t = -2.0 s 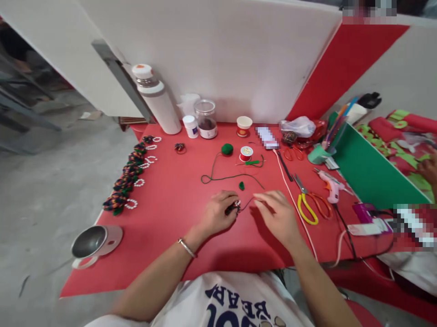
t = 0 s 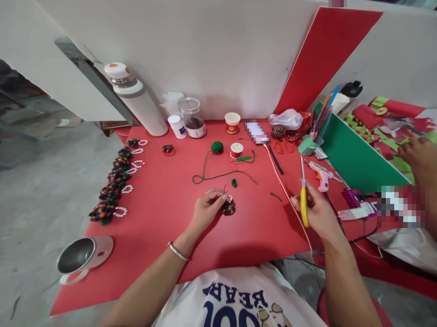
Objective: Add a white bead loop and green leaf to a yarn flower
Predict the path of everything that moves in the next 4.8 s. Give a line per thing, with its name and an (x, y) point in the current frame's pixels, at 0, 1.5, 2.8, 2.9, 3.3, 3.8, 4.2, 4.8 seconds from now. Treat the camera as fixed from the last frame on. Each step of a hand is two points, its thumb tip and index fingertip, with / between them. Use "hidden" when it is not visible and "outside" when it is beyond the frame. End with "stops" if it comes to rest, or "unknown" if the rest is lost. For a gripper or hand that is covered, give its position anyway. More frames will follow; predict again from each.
yellow-handled pliers: (304, 195) (268, 198) stops
left hand: (227, 195)/(228, 201) (223, 208)/(230, 199) (224, 204)/(227, 202) (225, 204)/(228, 202) (224, 204)/(227, 202) (224, 201)/(227, 203) stops
right hand: (292, 198)/(297, 182) (232, 201)/(229, 194) stops

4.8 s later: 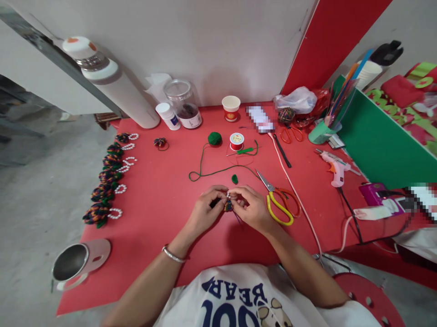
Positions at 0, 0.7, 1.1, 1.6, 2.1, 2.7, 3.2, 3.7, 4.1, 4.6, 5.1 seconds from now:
multicolored yarn flower with white bead loop: (227, 204) (226, 205) (219, 197) (211, 192) (210, 195) (210, 201) (211, 204) (211, 196) (212, 197) (216, 203) (210, 207)
green-handled crochet hook: (244, 151) (244, 151) (244, 151) (246, 164) (247, 183) (242, 193) (279, 173) (242, 199) (236, 202) (238, 199) (229, 197)
left hand: (225, 199)/(228, 202) (232, 211)/(232, 197) (218, 198)/(223, 188) (201, 187)/(215, 183) (214, 202)/(215, 183) (216, 194)/(217, 185) (219, 195)/(219, 192) (209, 203)/(208, 188) (212, 204)/(212, 187) (219, 199)/(222, 189) (211, 190)/(221, 182)
right hand: (234, 200)/(228, 194) (233, 200)/(228, 194) (244, 169)/(238, 168) (251, 147)/(245, 149) (256, 174)/(253, 179) (238, 194)/(234, 190) (285, 177)/(276, 166) (237, 194)/(234, 201) (231, 199)/(227, 202) (234, 199)/(228, 196) (221, 204)/(220, 203)

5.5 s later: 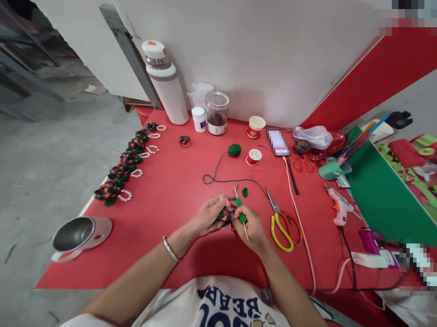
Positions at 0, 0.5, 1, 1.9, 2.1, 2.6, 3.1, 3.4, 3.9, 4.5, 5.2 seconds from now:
multicolored yarn flower with white bead loop: (225, 215) (231, 214) (234, 217) (231, 211) (231, 211) (232, 211) (232, 211) (233, 211) (232, 211) (236, 187) (232, 174)
green-handled crochet hook: (241, 211) (252, 206) (254, 206) (264, 222) (262, 222) (260, 226) (262, 226) (262, 227) (261, 226) (263, 204) (255, 183)
left hand: (227, 195)/(227, 209) (234, 211)/(237, 203) (235, 218)/(240, 208) (231, 204)/(238, 202) (231, 205)/(238, 202) (231, 205)/(238, 200) (232, 204)/(238, 200) (232, 205)/(238, 200) (231, 207)/(240, 201) (237, 191)/(238, 180) (231, 174)/(232, 166)
right hand: (235, 218)/(235, 222) (244, 208)/(240, 206) (244, 206)/(241, 201) (251, 211)/(250, 225) (250, 210)/(247, 225) (246, 212)/(240, 223) (249, 213)/(243, 225) (249, 213)/(244, 224) (248, 214)/(243, 225) (252, 190)/(242, 193) (248, 172)/(241, 176)

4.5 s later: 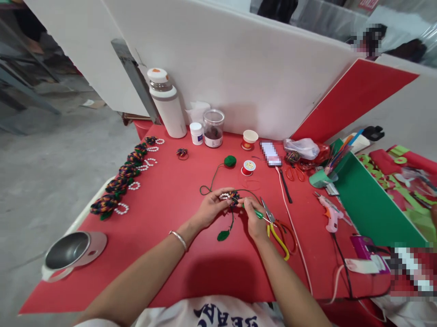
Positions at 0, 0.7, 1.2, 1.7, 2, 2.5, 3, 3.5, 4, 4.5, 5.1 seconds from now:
multicolored yarn flower with white bead loop: (232, 198) (228, 185) stops
green-handled crochet hook: (257, 213) (250, 193) stops
left hand: (233, 202)/(233, 191) (227, 185)/(228, 177) stops
right hand: (246, 200)/(238, 204) (243, 183)/(236, 187) (241, 184)/(234, 189) stops

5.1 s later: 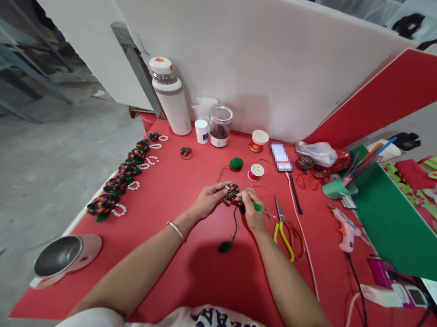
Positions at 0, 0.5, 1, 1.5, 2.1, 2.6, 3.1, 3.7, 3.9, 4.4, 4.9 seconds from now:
green-handled crochet hook: (256, 206) (256, 206) (254, 204) (256, 202) (257, 202) (252, 210) (245, 207) stops
right hand: (244, 192)/(237, 197) (244, 192)/(237, 197) (242, 191)/(235, 197) (246, 190)/(238, 195) (250, 190)/(243, 194) (243, 198)/(240, 196) (237, 196)/(236, 198) stops

